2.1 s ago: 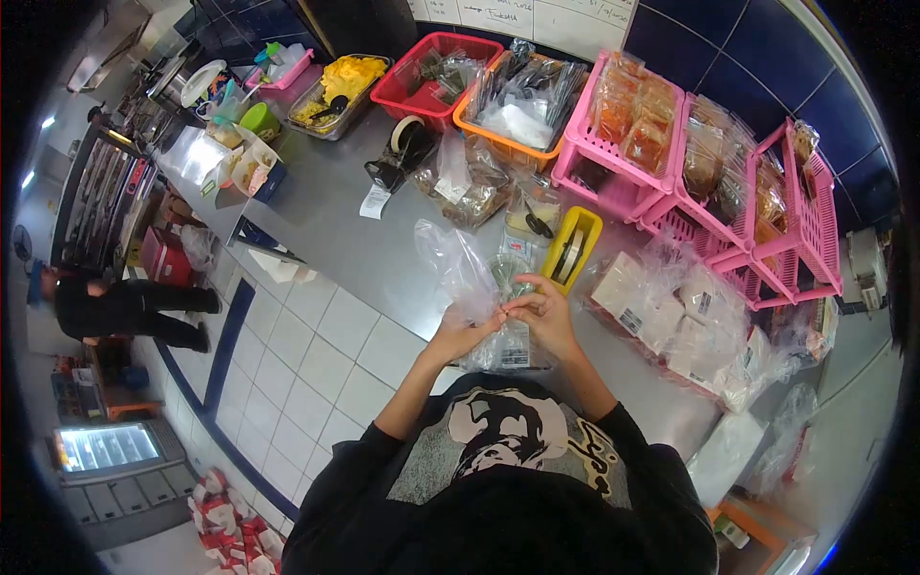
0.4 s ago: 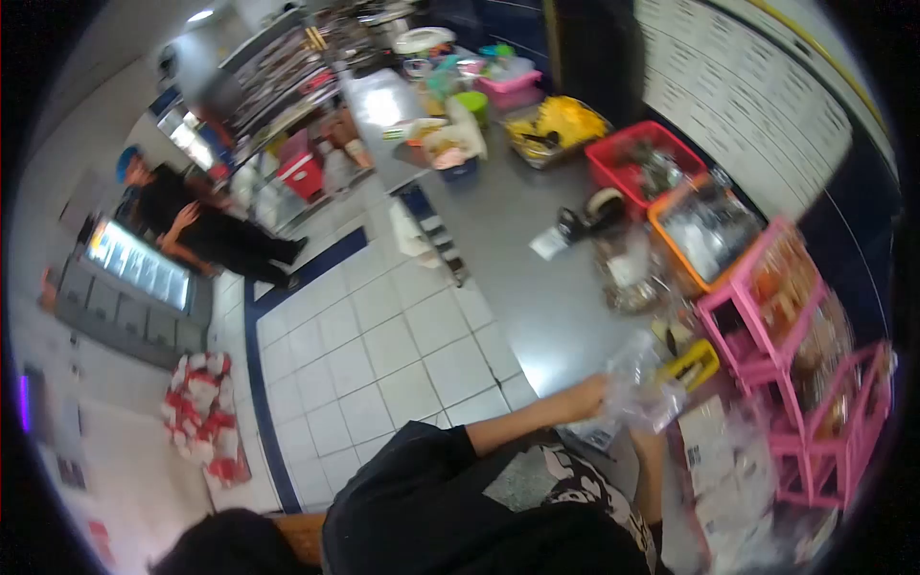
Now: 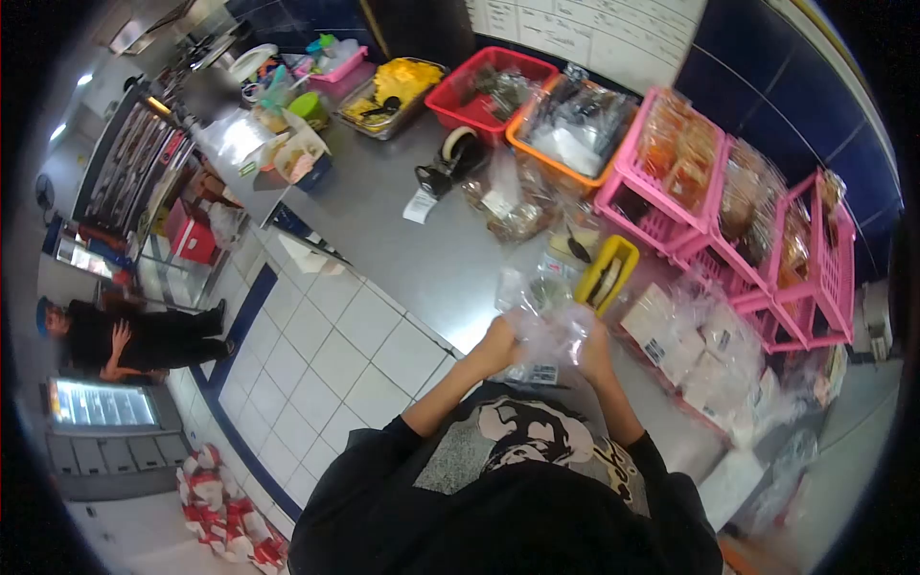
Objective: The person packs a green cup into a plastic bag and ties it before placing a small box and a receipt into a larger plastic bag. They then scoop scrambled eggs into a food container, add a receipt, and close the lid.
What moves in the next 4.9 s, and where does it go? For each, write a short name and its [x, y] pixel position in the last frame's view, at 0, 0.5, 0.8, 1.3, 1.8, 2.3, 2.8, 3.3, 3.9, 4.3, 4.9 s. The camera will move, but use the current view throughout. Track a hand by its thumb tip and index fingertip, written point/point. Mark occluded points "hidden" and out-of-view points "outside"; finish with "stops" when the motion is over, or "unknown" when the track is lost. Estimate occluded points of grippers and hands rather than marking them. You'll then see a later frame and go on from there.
clear plastic bag of packed food: [543, 331] [532, 327] [532, 330] [479, 292] [465, 283] [455, 288] [477, 289] [476, 298] [483, 301] [468, 312] [453, 286]
left hand: [534, 341]/[542, 321] [531, 329]/[532, 323] [535, 336]/[530, 331] [474, 276]/[468, 274] [461, 273]/[458, 268] [460, 274]/[456, 269] [476, 274]/[470, 264] [470, 290]/[468, 275] [452, 297]/[451, 287] [425, 301]/[421, 298] [437, 294]/[432, 282]
right hand: [552, 332]/[564, 316] [556, 330]/[575, 330] [564, 313]/[576, 323] [590, 316]/[605, 312] [517, 241]/[541, 231] [476, 276]/[477, 267] [597, 484]/[595, 480] [621, 276]/[618, 269] [588, 221]/[588, 218] [589, 227]/[588, 224] [521, 221]/[533, 220]

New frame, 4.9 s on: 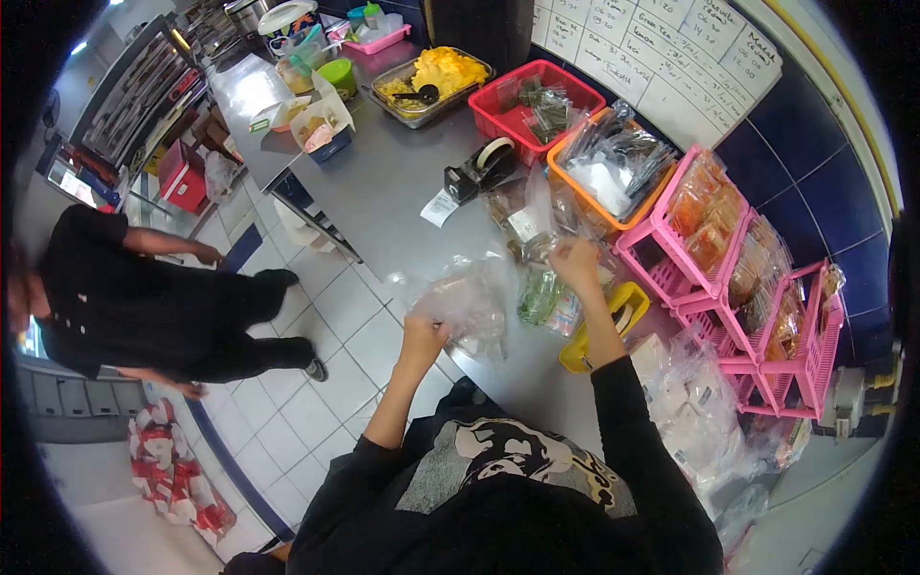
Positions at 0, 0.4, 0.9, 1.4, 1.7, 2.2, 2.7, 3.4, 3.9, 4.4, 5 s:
clear plastic bag of packed food: [471, 305] [470, 318] [457, 329] [456, 330] [474, 322] [489, 321] [519, 339] [489, 312] [504, 310] [505, 306] [503, 297]
left hand: [454, 310]/[450, 296] [474, 309]/[475, 296] [480, 299]/[475, 290] [472, 292]/[477, 295] [474, 292]/[474, 296] [468, 317]/[470, 306] [465, 315]/[478, 306] [461, 296]/[448, 294] [461, 299]/[456, 295] stops
right hand: [547, 249]/[557, 250] [499, 297]/[499, 294] [485, 294]/[485, 288] [503, 296]/[511, 282] [495, 294]/[497, 288] [494, 287]/[499, 288] [481, 300]/[487, 298] [474, 313]/[475, 307] [474, 300]/[477, 296] [472, 302]/[474, 297] [473, 306]/[471, 303]

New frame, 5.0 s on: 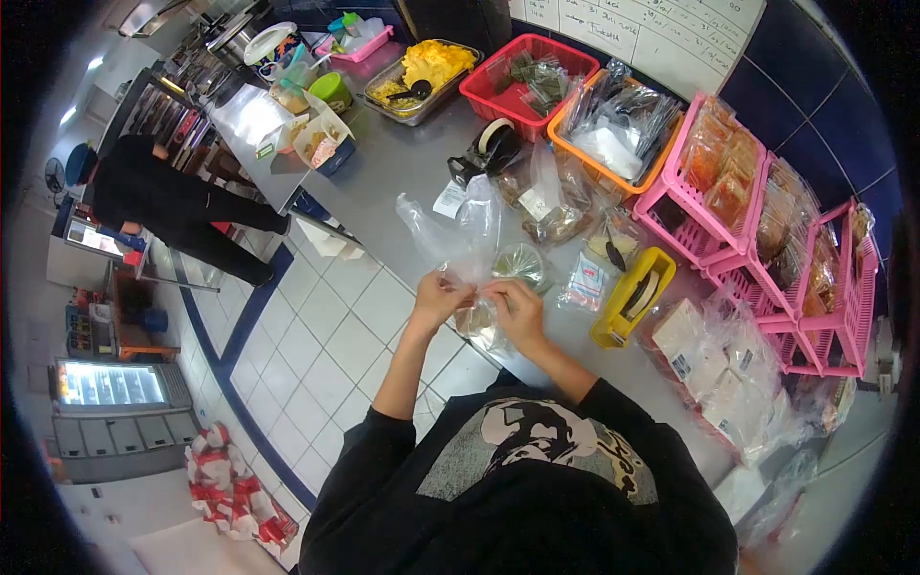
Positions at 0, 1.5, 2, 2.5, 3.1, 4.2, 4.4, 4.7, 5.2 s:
clear plastic bag of packed food: [483, 287] [606, 395] [701, 507] [709, 479] stops
paper box of fried chicken and rice: [323, 145] hidden hidden hidden hidden [313, 139] [343, 150] [365, 150] [365, 150]
small carton of noodles: [283, 138] [283, 138] [283, 138] [283, 138] [283, 138] [283, 138] [283, 138] [286, 138] [304, 151]
long printed receipt: hidden hidden hidden hidden hidden hidden [356, 131] [356, 131] [309, 73]
left hand: [474, 285]/[472, 280] [569, 371]/[569, 357] [705, 489]/[701, 472] [696, 466]/[698, 451] [434, 331]/[439, 319] [286, 138]/[283, 129] [291, 139]/[282, 135] [281, 146]/[270, 151] [284, 153]/[284, 143]
right hand: [490, 293]/[488, 291] outside unknown

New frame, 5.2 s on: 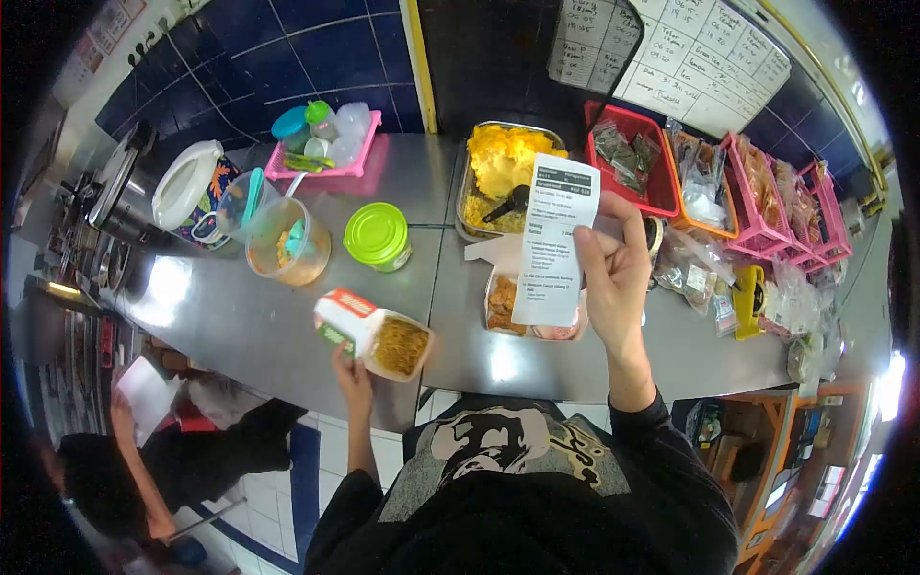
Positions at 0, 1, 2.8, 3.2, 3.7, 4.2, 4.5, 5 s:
small carton of noodles: [377, 336] [414, 326] stops
long printed receipt: [555, 240] [506, 233] [603, 251] [635, 250] [541, 277] [409, 291] [384, 278] [412, 252]
black serving scoop: [512, 203] [512, 203] [512, 203] [512, 203] [512, 203] [512, 203] [502, 208] [490, 206]
green sauce packet: hidden [614, 134] hidden hidden hidden [564, 288] hidden hidden
orange sauce packet: hidden hidden hidden hidden [783, 153] [563, 270] [556, 288] [556, 288]
left hand: [358, 356]/[344, 340] [539, 236]/[497, 181] [675, 267]/[649, 223] [695, 295]/[678, 232] [638, 314]/[593, 274] [487, 317]/[422, 290] [413, 303]/[368, 268] [400, 238]/[403, 238]
right hand: [581, 227]/[594, 195] [619, 150]/[626, 138] [757, 182]/[754, 171] [758, 184]/[758, 174] [786, 164]/[787, 158] [581, 278]/[576, 261] [518, 211]/[511, 203] [501, 213]/[496, 209]

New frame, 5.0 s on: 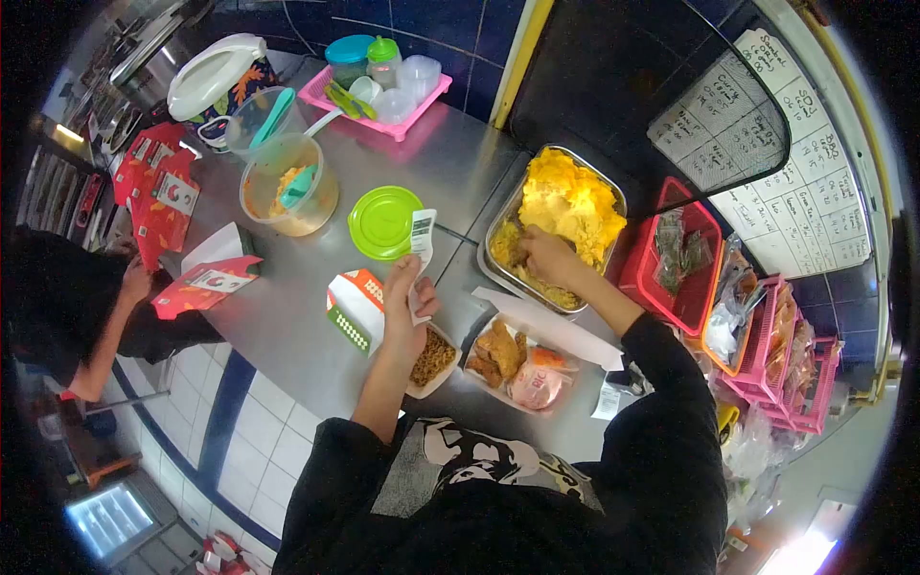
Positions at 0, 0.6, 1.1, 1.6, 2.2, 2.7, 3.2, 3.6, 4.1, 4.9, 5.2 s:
long printed receipt: [420, 262] [470, 273] [484, 275] [491, 277] [428, 260] [417, 376] [518, 439] [528, 432] [527, 448] [548, 430] [549, 427]
black serving scoop: [520, 230] [608, 184] [569, 214] [548, 289] [597, 275] [527, 345] [583, 260] [593, 229] [552, 257] stops
left hand: [414, 259]/[417, 256] [467, 252]/[461, 245] [479, 245]/[472, 235] [489, 246]/[483, 242] [422, 253]/[412, 248] [379, 383]/[369, 358] [496, 436]/[508, 428] [514, 440]/[533, 433] [524, 452]/[533, 438] [544, 430]/[550, 412] [545, 427]/[550, 405]
right hand: [532, 256]/[528, 249] [621, 219]/[618, 200] [580, 242]/[576, 234] [581, 304]/[566, 292] [620, 288]/[614, 279] [538, 399]/[542, 374] [612, 337]/[619, 326] [625, 307]/[637, 289] [685, 423]/[694, 416] [681, 328]/[686, 332] [696, 437]/[694, 434]

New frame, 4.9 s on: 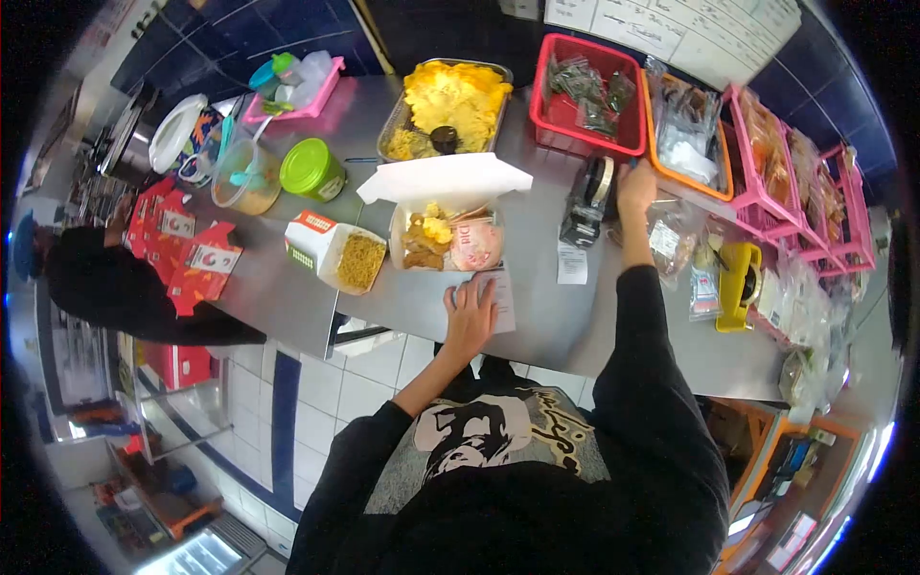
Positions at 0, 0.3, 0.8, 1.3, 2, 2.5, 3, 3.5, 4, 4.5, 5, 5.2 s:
long printed receipt: [496, 299] [498, 296] [490, 274] [490, 274] [494, 296] [493, 291] [493, 291] [492, 291] [491, 293] [493, 294] [486, 290] [486, 290]
blue highlighter: hidden [664, 241] [519, 326] [672, 306] [531, 295] [521, 297] [520, 301] [509, 302] [518, 301] [525, 312] [515, 312] [499, 314]
left hand: [495, 302]/[491, 278] [496, 299]/[490, 273] [507, 351]/[504, 328] [451, 291]/[435, 275] [493, 314]/[481, 279] [493, 317]/[478, 278] [492, 317]/[474, 288] [493, 317]/[474, 288] [493, 317]/[474, 289] [494, 324]/[479, 274] [482, 318]/[475, 300] [488, 333]/[482, 306]
right hand: [626, 162]/[638, 165] [681, 262]/[678, 260] [525, 317]/[523, 317] [688, 301]/[675, 293] [520, 291]/[526, 289] [511, 292]/[519, 294] [512, 293]/[520, 296] [502, 298]/[511, 302] [514, 296]/[521, 299] [514, 307]/[523, 307] [505, 310]/[512, 306] [484, 325]/[492, 318]

